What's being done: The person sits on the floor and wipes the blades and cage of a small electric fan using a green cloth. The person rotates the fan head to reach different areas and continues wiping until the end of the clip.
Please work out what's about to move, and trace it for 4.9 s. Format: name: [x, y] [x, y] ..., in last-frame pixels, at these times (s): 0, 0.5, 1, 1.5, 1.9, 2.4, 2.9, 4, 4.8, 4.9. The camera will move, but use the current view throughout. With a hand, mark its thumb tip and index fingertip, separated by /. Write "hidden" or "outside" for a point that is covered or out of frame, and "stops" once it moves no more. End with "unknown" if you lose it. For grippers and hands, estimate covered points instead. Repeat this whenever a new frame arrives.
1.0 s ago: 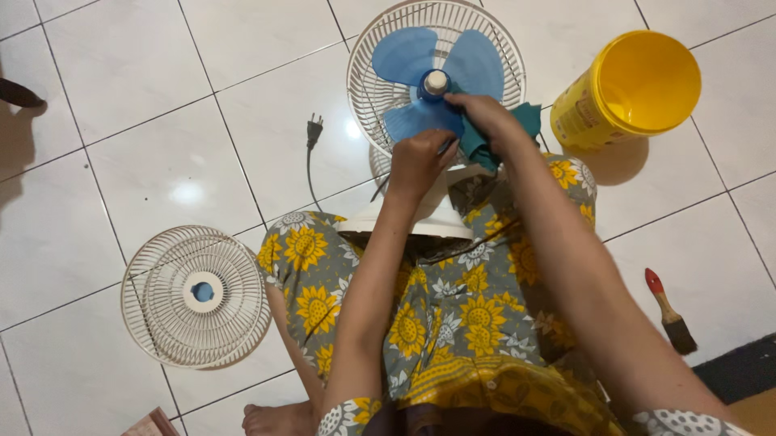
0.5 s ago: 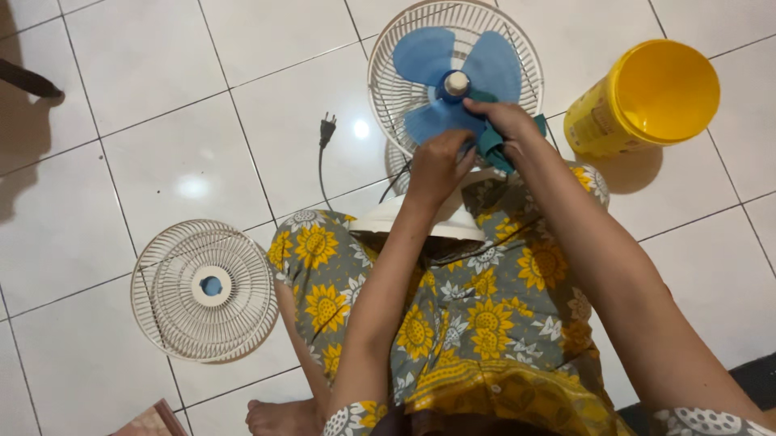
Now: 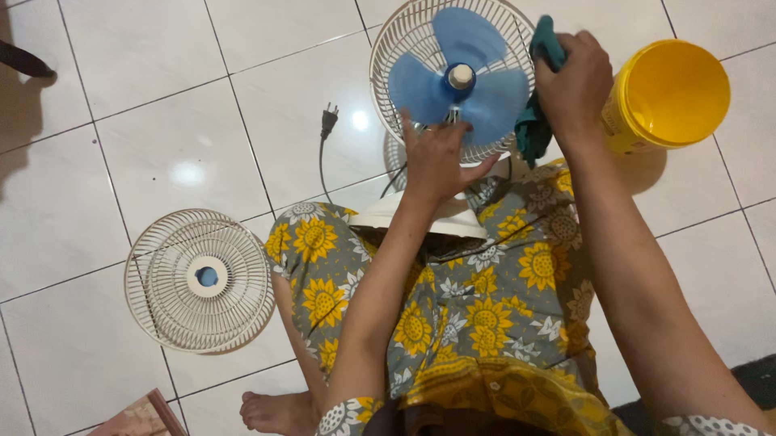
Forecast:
green cloth: [537, 97] [512, 108] [512, 124] [494, 125] [478, 115] [509, 134] [513, 67] [456, 15] [422, 35] [417, 41]
left hand: [494, 154]/[466, 126] [420, 129]/[418, 105] [440, 142]/[450, 123] [437, 135]/[373, 94] [418, 132]/[371, 91] [446, 161]/[414, 105] [457, 166]/[421, 120] [462, 160]/[412, 110] [451, 158]/[399, 119] [449, 158]/[397, 119]
right hand: [540, 54]/[547, 43] [459, 117]/[468, 95] [452, 152]/[460, 141] [407, 133]/[404, 99] [405, 138]/[391, 111] [512, 103]/[503, 106] [468, 88]/[465, 48] [414, 58]/[410, 27] [404, 77]/[402, 55] [403, 94]/[397, 77]

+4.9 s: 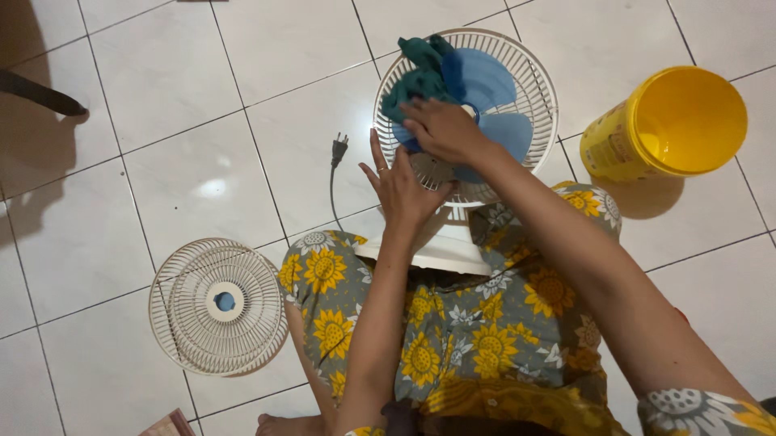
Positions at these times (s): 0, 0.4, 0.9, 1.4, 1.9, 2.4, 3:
green cloth: [421, 75] [485, 156] [576, 34] [453, 77] [521, 93] [523, 160] [493, 194]
white table fan with blue blades: [458, 144] [453, 145] [453, 146] [454, 151] [459, 154] [457, 159] [454, 160]
left hand: [455, 187]/[404, 150] [447, 180]/[408, 154] [495, 168]/[421, 111] [496, 186]/[426, 130] [498, 190]/[432, 128] [493, 192]/[430, 129] [480, 189]/[433, 128]
right hand: [409, 126]/[403, 108] [527, 133]/[514, 131] outside/[588, 12] [435, 60]/[439, 69] [508, 55]/[501, 80] [539, 123]/[519, 129] [514, 156]/[504, 166]

